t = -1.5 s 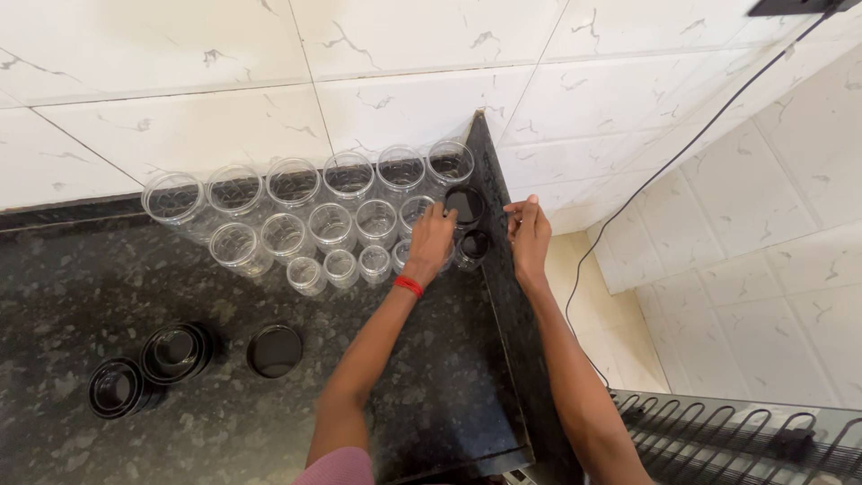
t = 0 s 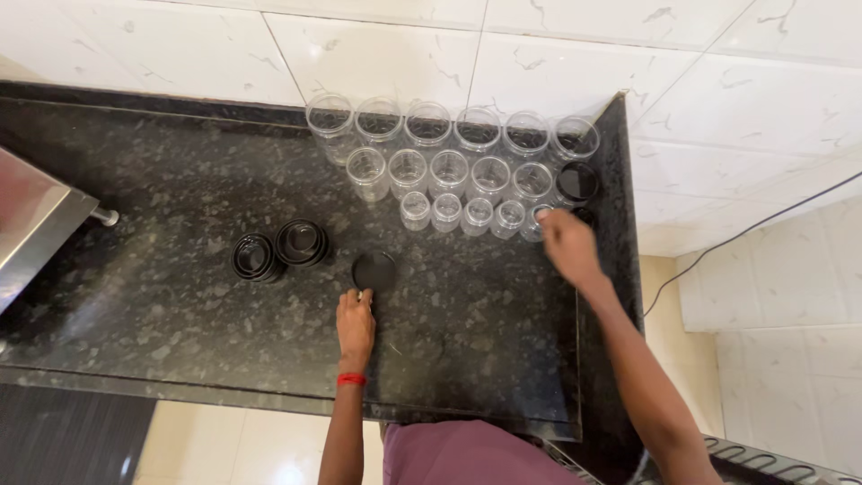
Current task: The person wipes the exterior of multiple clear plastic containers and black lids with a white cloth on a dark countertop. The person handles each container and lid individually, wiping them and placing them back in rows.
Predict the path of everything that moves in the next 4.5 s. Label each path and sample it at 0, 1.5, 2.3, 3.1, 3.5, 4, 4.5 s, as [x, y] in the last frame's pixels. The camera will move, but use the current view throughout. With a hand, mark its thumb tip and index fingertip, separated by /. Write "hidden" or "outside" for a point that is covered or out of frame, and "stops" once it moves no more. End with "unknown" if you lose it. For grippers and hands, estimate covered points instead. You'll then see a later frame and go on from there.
large black lid: [373, 272] [509, 239] [522, 236] [527, 226] [536, 227] [545, 233] [553, 231]
white cloth: [543, 214] [523, 225] [535, 221] [551, 221] [564, 225] [549, 213] [546, 216]
left hand: [365, 303]/[369, 290] [527, 266]/[523, 233] [535, 255]/[535, 226] [555, 254]/[555, 221] [564, 256]/[566, 223] [554, 244]/[552, 212] [549, 244]/[549, 210]
right hand: [543, 217]/[542, 215] [541, 223]/[507, 221] [556, 215]/[515, 209] [572, 213]/[531, 211] [577, 210]/[536, 207] [577, 209]/[541, 208] [585, 206]/[539, 196]

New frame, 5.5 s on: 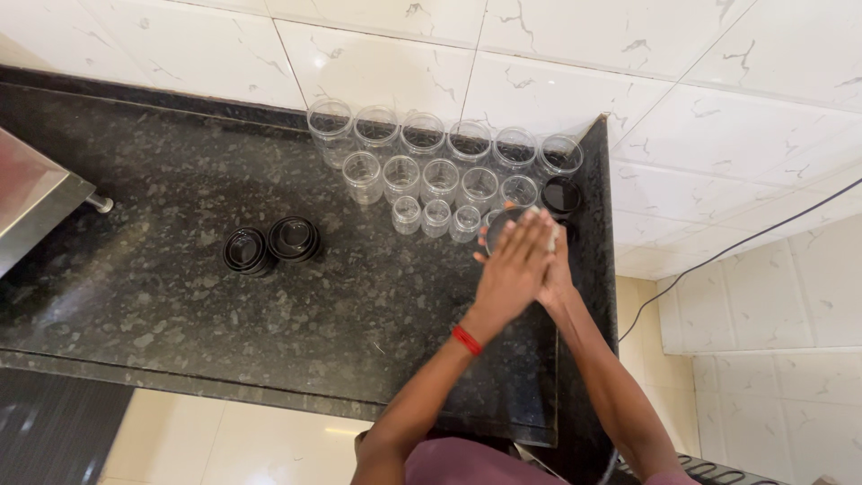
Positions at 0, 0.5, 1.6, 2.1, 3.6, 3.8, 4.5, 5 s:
large black lid: [516, 233] [519, 259] [513, 255] [524, 247] [518, 254] [513, 245] [535, 258] [533, 255]
white cloth: [541, 230] [515, 248] [518, 281] [528, 287] [516, 295] [523, 279] [539, 294] [540, 286]
left hand: [549, 257]/[548, 227] [512, 252]/[526, 225] [525, 270]/[515, 265] [532, 277]/[523, 265] [518, 282]/[512, 273] [526, 271]/[517, 262] [536, 302]/[538, 285] [534, 296]/[538, 280]
right hand: [549, 220]/[508, 215] [536, 234]/[514, 227] [529, 224]/[513, 230] [538, 224]/[517, 219] [546, 221]/[515, 219] [526, 232]/[507, 221] [551, 220]/[513, 230] [550, 220]/[517, 223]

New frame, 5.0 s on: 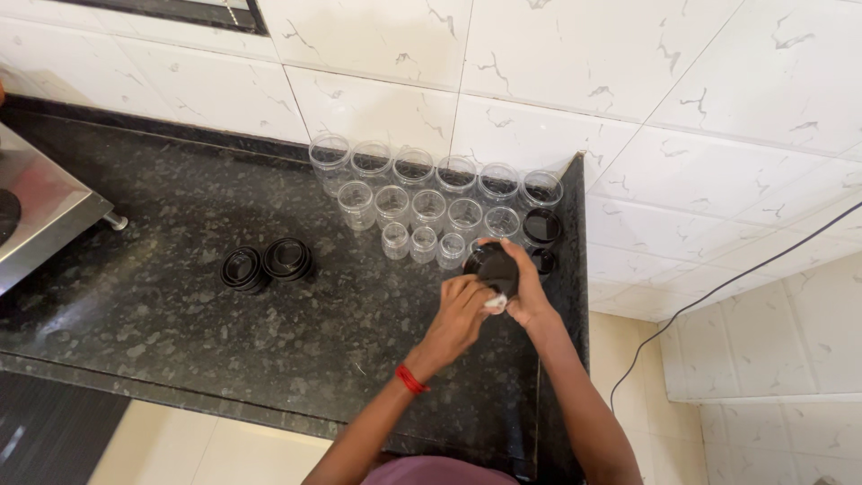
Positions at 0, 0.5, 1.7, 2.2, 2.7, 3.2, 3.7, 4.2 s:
large black lid: [492, 272] [490, 272] [475, 257] [486, 261] [478, 267] [485, 263] [491, 254] [492, 253]
white cloth: [494, 300] [492, 304] [468, 284] [465, 274] [469, 264] [480, 242] [499, 272] [501, 252]
left hand: [489, 309]/[492, 295] [487, 309]/[489, 298] [457, 290]/[467, 276] [453, 282]/[464, 264] [463, 272]/[467, 259] [478, 265]/[489, 249] [495, 274]/[501, 269] [497, 266]/[504, 260]

